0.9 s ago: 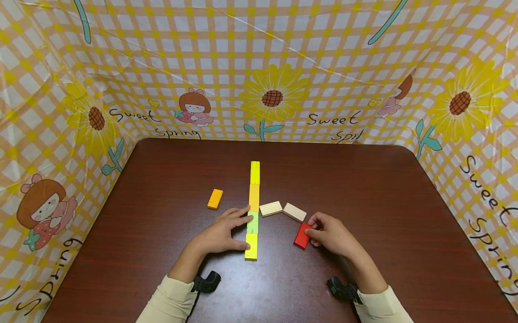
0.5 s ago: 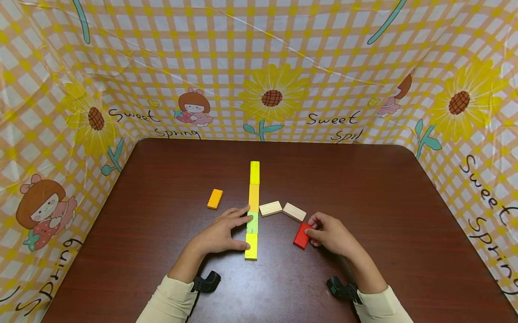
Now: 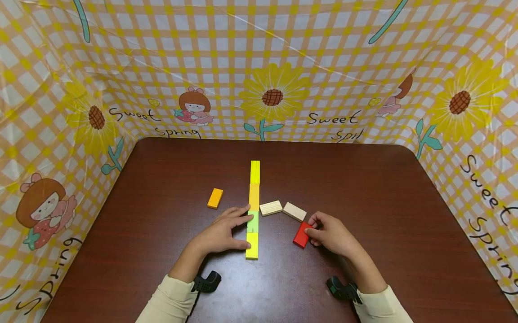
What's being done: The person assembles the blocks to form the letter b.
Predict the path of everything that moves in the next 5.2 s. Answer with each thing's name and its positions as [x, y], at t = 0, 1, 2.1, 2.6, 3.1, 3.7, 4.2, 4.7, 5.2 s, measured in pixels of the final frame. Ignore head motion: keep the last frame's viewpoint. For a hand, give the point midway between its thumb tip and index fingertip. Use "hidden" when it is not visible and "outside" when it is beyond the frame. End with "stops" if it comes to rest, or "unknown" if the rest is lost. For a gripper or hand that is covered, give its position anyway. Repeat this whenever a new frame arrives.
red block: [302, 235] [300, 235] [298, 237] [297, 237] [297, 239] [295, 240] [294, 240] stops
right hand: [320, 228] [317, 219] [315, 223] [315, 224] [315, 225] [316, 221] [313, 222] [313, 222] [311, 210]

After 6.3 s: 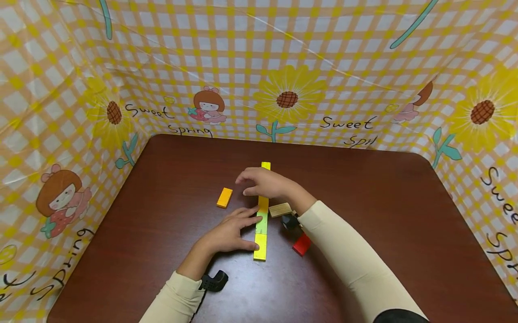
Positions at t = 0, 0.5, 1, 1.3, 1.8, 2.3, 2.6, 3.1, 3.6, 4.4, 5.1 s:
orange block: [224, 197] [224, 197] [224, 198] [225, 198] [227, 194] [229, 191] [235, 187] [253, 195] [271, 213] [283, 247] [282, 254]
right hand: [255, 188] [242, 188] [240, 192] [242, 193] [246, 191] [248, 189] [256, 185] [272, 195] [290, 214] [303, 247] [302, 253]

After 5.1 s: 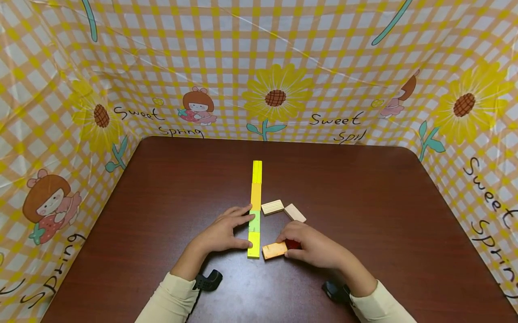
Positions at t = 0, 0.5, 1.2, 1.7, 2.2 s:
right hand: [294, 248] [295, 250] [312, 231] [316, 232] [317, 236]

